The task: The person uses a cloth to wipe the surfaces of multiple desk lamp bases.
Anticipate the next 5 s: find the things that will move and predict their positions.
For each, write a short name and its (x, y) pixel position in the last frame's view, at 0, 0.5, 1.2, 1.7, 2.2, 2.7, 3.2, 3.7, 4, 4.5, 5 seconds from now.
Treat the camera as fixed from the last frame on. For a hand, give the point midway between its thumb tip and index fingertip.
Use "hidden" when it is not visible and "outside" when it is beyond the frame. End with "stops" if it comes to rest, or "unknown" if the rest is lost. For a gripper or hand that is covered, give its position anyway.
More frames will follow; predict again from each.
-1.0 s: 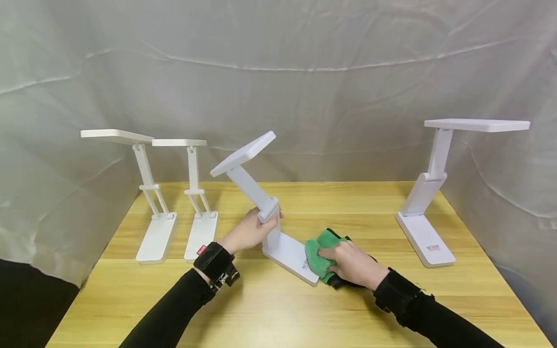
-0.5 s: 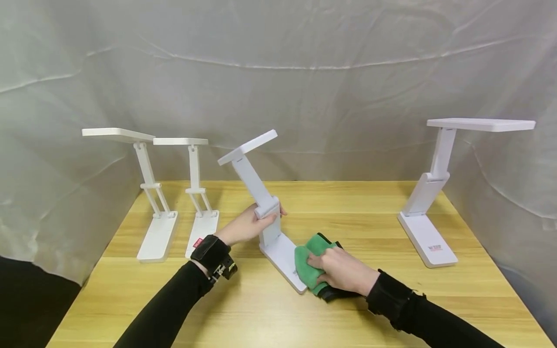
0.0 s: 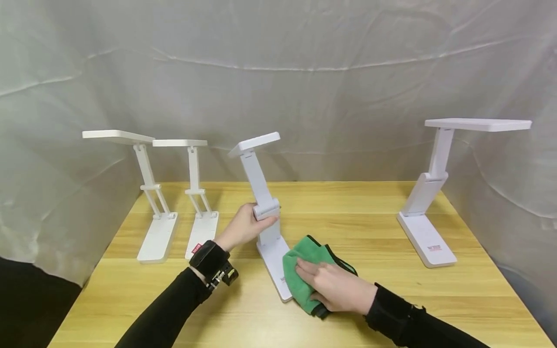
white folding desk lamp with a wide stem: (266, 209) (266, 210) (267, 211) (266, 211) (266, 210) (266, 211) (267, 211) (267, 211) (267, 210) (257, 193) (247, 179)
green cloth with black trim: (306, 272) (297, 269) (286, 279) (285, 282) (282, 263) (283, 266) (298, 285) (318, 268) (326, 255) (325, 258) (321, 260)
left hand: (278, 216) (279, 217) (278, 218) (280, 218) (279, 218) (279, 218) (280, 218) (264, 228) (293, 281) (280, 269) (267, 251)
right hand: (303, 283) (297, 283) (282, 296) (282, 288) (279, 265) (278, 263) (295, 282) (315, 257) (326, 245) (326, 249) (322, 251)

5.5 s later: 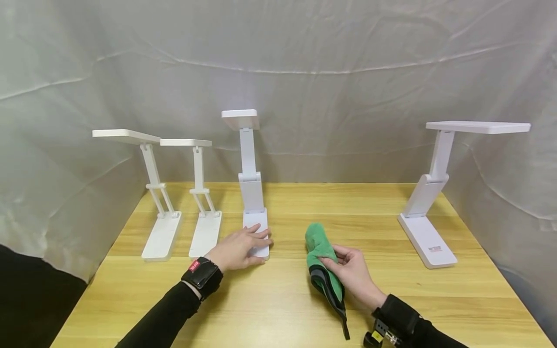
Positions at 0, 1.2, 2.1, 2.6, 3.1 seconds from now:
green cloth with black trim: (322, 261) (340, 261) (362, 254) (390, 254) (392, 260)
left hand: (270, 252) (291, 231) (354, 228) (410, 195) (444, 182)
right hand: (321, 252) (339, 252) (364, 244) (399, 247) (404, 255)

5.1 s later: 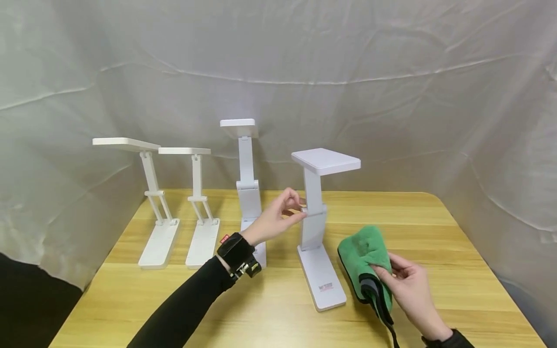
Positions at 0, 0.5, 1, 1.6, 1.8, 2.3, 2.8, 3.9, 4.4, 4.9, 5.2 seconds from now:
green cloth with black trim: (365, 264) (325, 270) (311, 288) (305, 284) (308, 294) (309, 293) (302, 281) (305, 275) (310, 279) (310, 293) (308, 272)
left hand: (308, 210) (331, 208) stops
right hand: (377, 258) (324, 263) (307, 293) (301, 286) (304, 292) (305, 290) (301, 285) (302, 272) (307, 279) (308, 293) (307, 271)

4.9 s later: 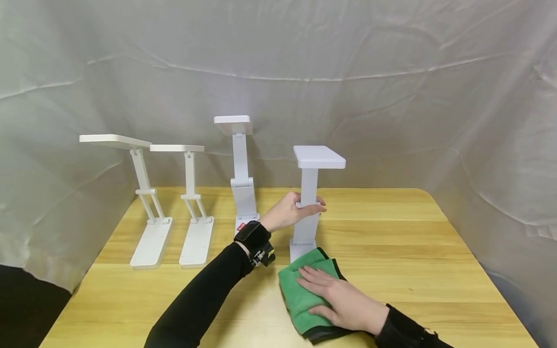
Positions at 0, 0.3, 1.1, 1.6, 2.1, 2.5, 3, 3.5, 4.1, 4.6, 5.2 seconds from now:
white folding desk lamp with a wide stem: (307, 207) (308, 207) (308, 207) (308, 207) (308, 207) (306, 208) (298, 210) stops
green cloth with black trim: (305, 292) (304, 270) (305, 269) (314, 288) (305, 293) (310, 289) (305, 288) (312, 273) (319, 275) (321, 283) (318, 277)
left hand: (325, 208) (325, 209) (324, 209) (324, 209) (324, 209) (321, 209) (313, 211) (307, 229) stops
right hand: (304, 291) (303, 270) (302, 267) (310, 282) (300, 289) (306, 285) (304, 289) (312, 263) (320, 264) (321, 269) (319, 265)

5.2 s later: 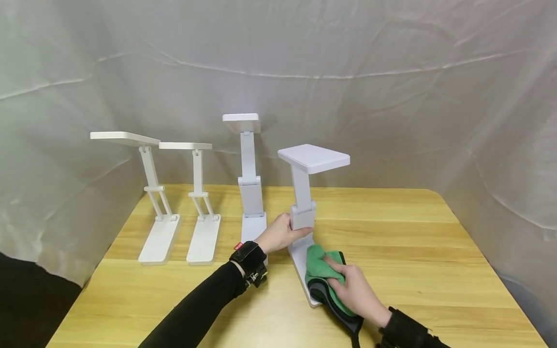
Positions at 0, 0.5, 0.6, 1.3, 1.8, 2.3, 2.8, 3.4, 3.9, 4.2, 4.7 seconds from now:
green cloth with black trim: (325, 277) (319, 268) (323, 277) (324, 277) (326, 281) (317, 266) (316, 263) (318, 267) (329, 289) (314, 267) (306, 280)
right hand: (326, 265) (321, 259) (323, 265) (323, 264) (327, 271) (321, 258) (319, 256) (322, 261) (328, 277) (317, 265) (303, 279)

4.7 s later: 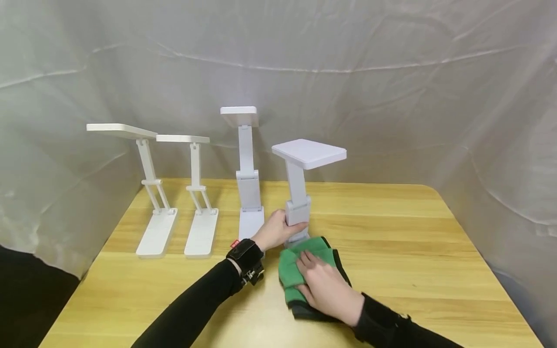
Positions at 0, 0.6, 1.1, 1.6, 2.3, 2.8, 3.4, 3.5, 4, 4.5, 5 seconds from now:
green cloth with black trim: (303, 275) (332, 268) (316, 256) (334, 264) (321, 257) (315, 258) (315, 257) (319, 258) (316, 251) stops
right hand: (299, 273) (330, 273) (313, 256) (327, 261) (318, 256) (308, 261) (312, 254) (313, 252) (311, 259) stops

